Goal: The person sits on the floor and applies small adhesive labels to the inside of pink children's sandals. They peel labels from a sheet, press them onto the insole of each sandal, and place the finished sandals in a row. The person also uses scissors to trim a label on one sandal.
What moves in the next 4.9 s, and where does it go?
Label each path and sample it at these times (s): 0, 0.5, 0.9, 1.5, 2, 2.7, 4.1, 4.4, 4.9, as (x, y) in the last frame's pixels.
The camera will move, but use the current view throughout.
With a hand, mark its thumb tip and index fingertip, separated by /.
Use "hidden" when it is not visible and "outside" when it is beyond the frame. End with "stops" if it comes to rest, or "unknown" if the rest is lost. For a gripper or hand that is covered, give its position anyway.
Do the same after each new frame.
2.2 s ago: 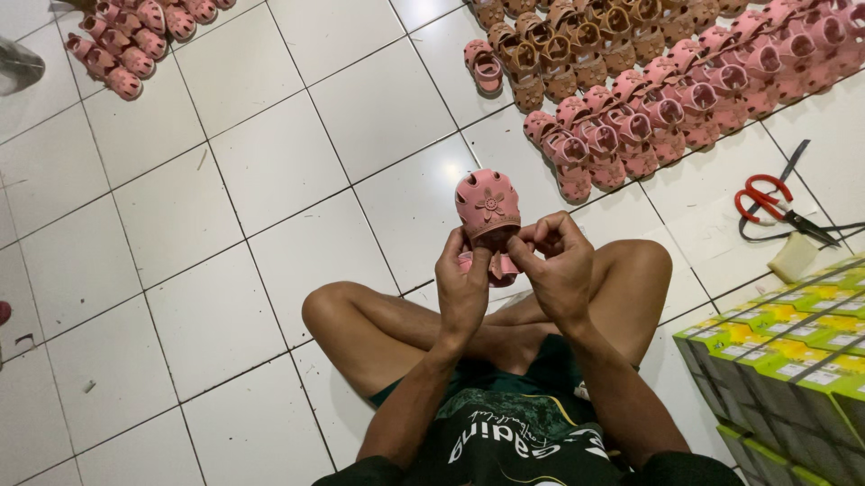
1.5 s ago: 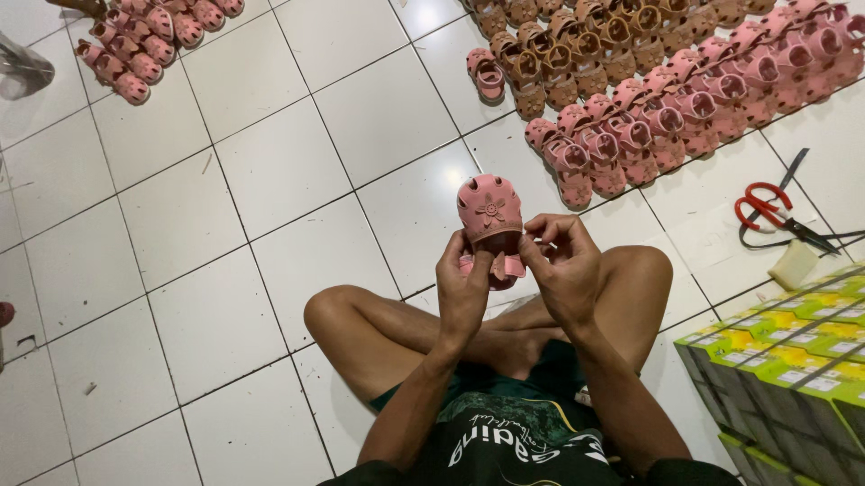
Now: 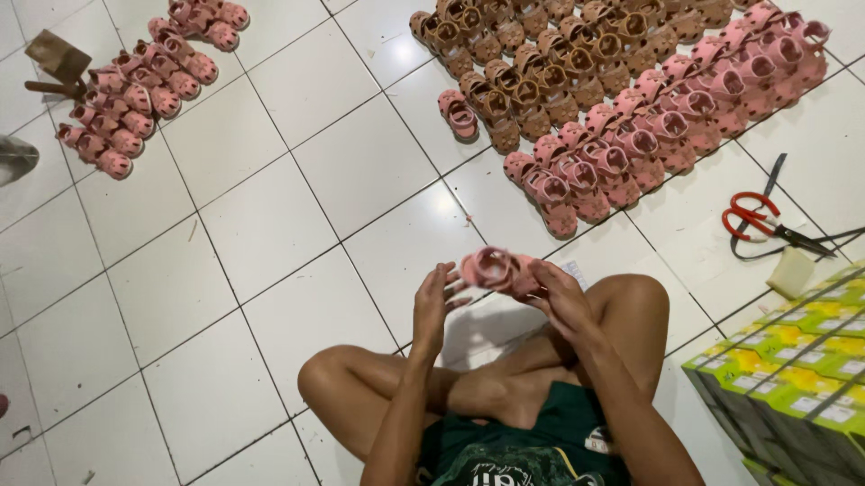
pink child's sandal: (501, 271) (483, 157) (487, 152) (474, 138) (471, 128) stops
left hand: (444, 273)/(452, 271) (447, 293)/(411, 259) (447, 292)/(410, 258) (447, 292)/(411, 260) (445, 284)/(409, 249) (405, 347)/(402, 329) (296, 176)/(271, 168) (294, 177)/(290, 178) (215, 69)/(198, 51)
right hand: (538, 262)/(525, 266) (504, 148)/(514, 154) (501, 143)/(508, 154) (485, 143)/(486, 156) (453, 241)/(460, 211) (473, 314)/(475, 307) (290, 142)/(305, 97) (283, 135)/(291, 83) (288, 144)/(297, 93)

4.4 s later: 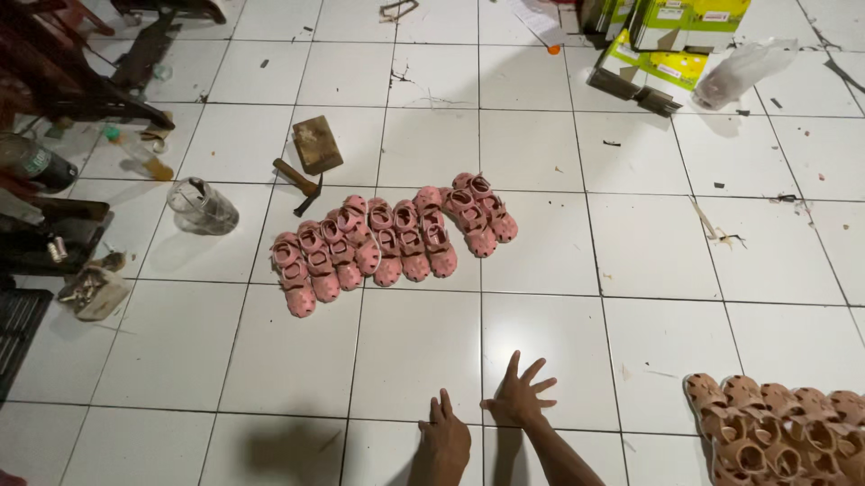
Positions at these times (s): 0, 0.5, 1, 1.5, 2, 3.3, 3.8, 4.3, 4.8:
pink child's sandal: (497, 219) (497, 219) (497, 219) (506, 241) (488, 365) outside outside outside outside
pink child's sandal: (480, 189) (480, 189) (480, 189) (496, 199) (483, 318) outside outside outside outside
pair of pink sandals: (469, 223) (469, 223) (469, 223) (473, 221) (455, 337) outside outside outside outside
left hand: (458, 445)/(451, 435) (459, 293)/(455, 268) (496, 219)/(484, 184) (502, 227)/(504, 218) (475, 355)/(474, 352) outside outside outside outside
right hand: (480, 404)/(520, 350) (477, 412)/(516, 357) (481, 418)/(518, 361) (481, 419)/(519, 362) outside/(513, 419) outside outside outside outside

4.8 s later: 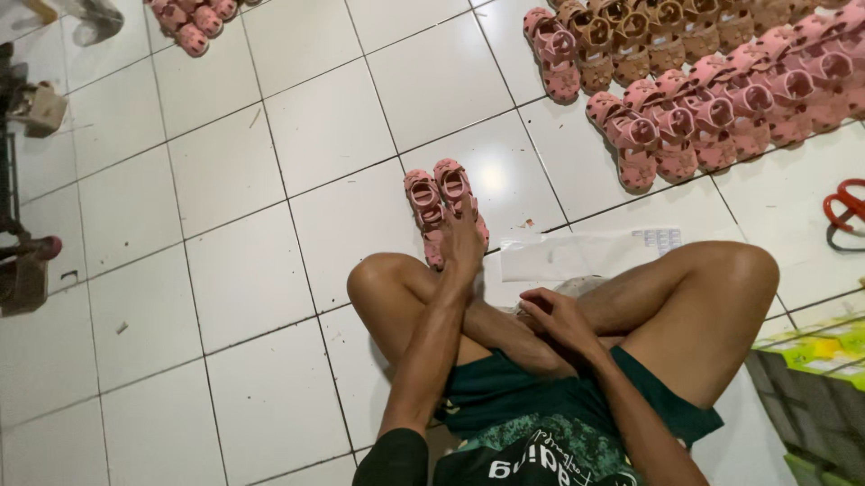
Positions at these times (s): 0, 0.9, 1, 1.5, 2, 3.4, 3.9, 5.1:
pink child's sandal: (470, 224) (488, 255) (491, 256) (509, 255) (515, 233) (487, 224) stops
pink child's sandal: (453, 182) (512, 171) (517, 170) (524, 154) (526, 126) (477, 181) stops
left hand: (477, 231)/(464, 192) (499, 227)/(501, 230) (512, 229)/(512, 231) (540, 220)/(534, 220) (546, 200)/(538, 201) (564, 229)/(554, 202) (611, 229)/(608, 214) (608, 224)/(603, 224)
right hand: (525, 304)/(523, 297) (518, 295)/(519, 286) (520, 291)/(521, 282) (522, 288)/(521, 279) (522, 287)/(522, 279) (550, 276)/(571, 238) (545, 278)/(552, 258) (649, 246)/(678, 235)

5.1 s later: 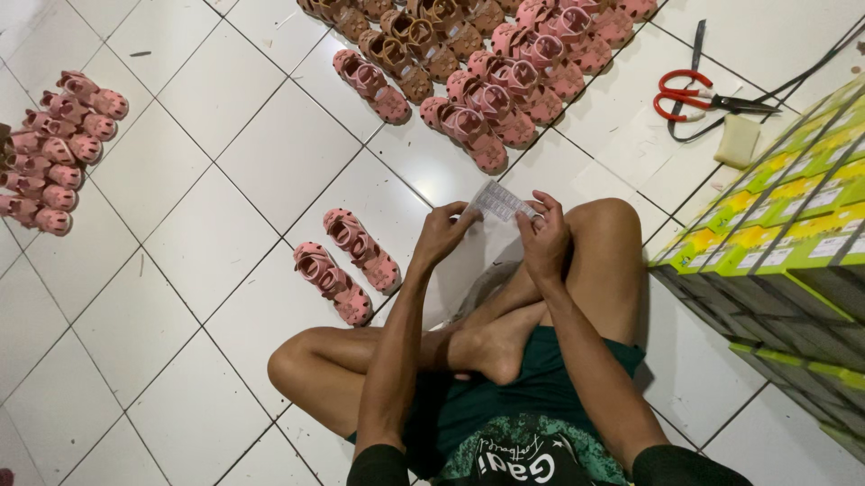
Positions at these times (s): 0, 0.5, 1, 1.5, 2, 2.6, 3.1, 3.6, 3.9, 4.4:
clear sheet of labels: (476, 247) (479, 257) (478, 260) (470, 250) (469, 255) (467, 256) (470, 253) (493, 240) (483, 239) (483, 239)
left hand: (473, 211)/(474, 211) (485, 216)/(487, 221) (488, 218)/(490, 221) (476, 209)/(475, 212) (475, 207)/(479, 215) (488, 213)/(490, 213) (485, 205)/(485, 213) (510, 193)/(503, 202) (512, 199)/(506, 180) (520, 212)/(515, 212)
right hand: (517, 213)/(537, 191) (496, 226)/(503, 210) (494, 232)/(503, 221) (495, 232)/(505, 226) (498, 222)/(505, 201) (501, 221)/(504, 208) (501, 221)/(506, 213) (543, 210)/(547, 205) (541, 207)/(542, 203) (537, 206)/(540, 202)

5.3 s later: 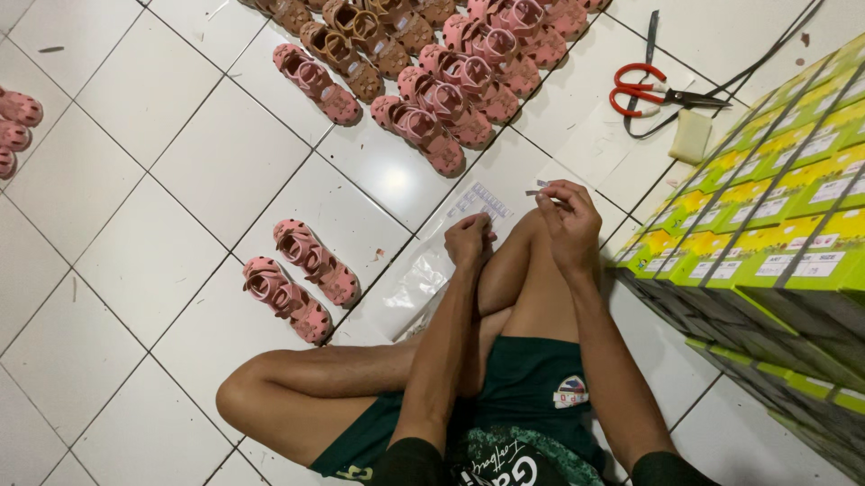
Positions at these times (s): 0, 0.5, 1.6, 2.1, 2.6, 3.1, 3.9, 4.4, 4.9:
pink child's sandal: (328, 275) (328, 275) (328, 275) (328, 275) (328, 275) (328, 275) (336, 277) (341, 279) (387, 271)
small adhesive label: (532, 193) (528, 194) (525, 194) (523, 196) (526, 193) (528, 191) (521, 196) (457, 222) (416, 230)
small adhesive label: (542, 182) (539, 183) (536, 183) (534, 185) (536, 180) (555, 166) (549, 170) (474, 199) (435, 212)
left hand: (485, 215)/(486, 218) (487, 216)/(481, 220) (484, 209)/(482, 218) (488, 209)/(476, 222) (462, 206)/(473, 223) (358, 280)/(349, 275) (366, 286)/(328, 284) (364, 287)/(341, 283) (404, 311)/(388, 293)
right hand: (541, 198)/(543, 193) (536, 199)/(539, 194) (533, 198)/(535, 193) (531, 199)/(533, 194) (540, 198)/(545, 181) (546, 198)/(563, 172) (545, 205)/(557, 176) (481, 233)/(483, 202) (423, 273)/(442, 215)

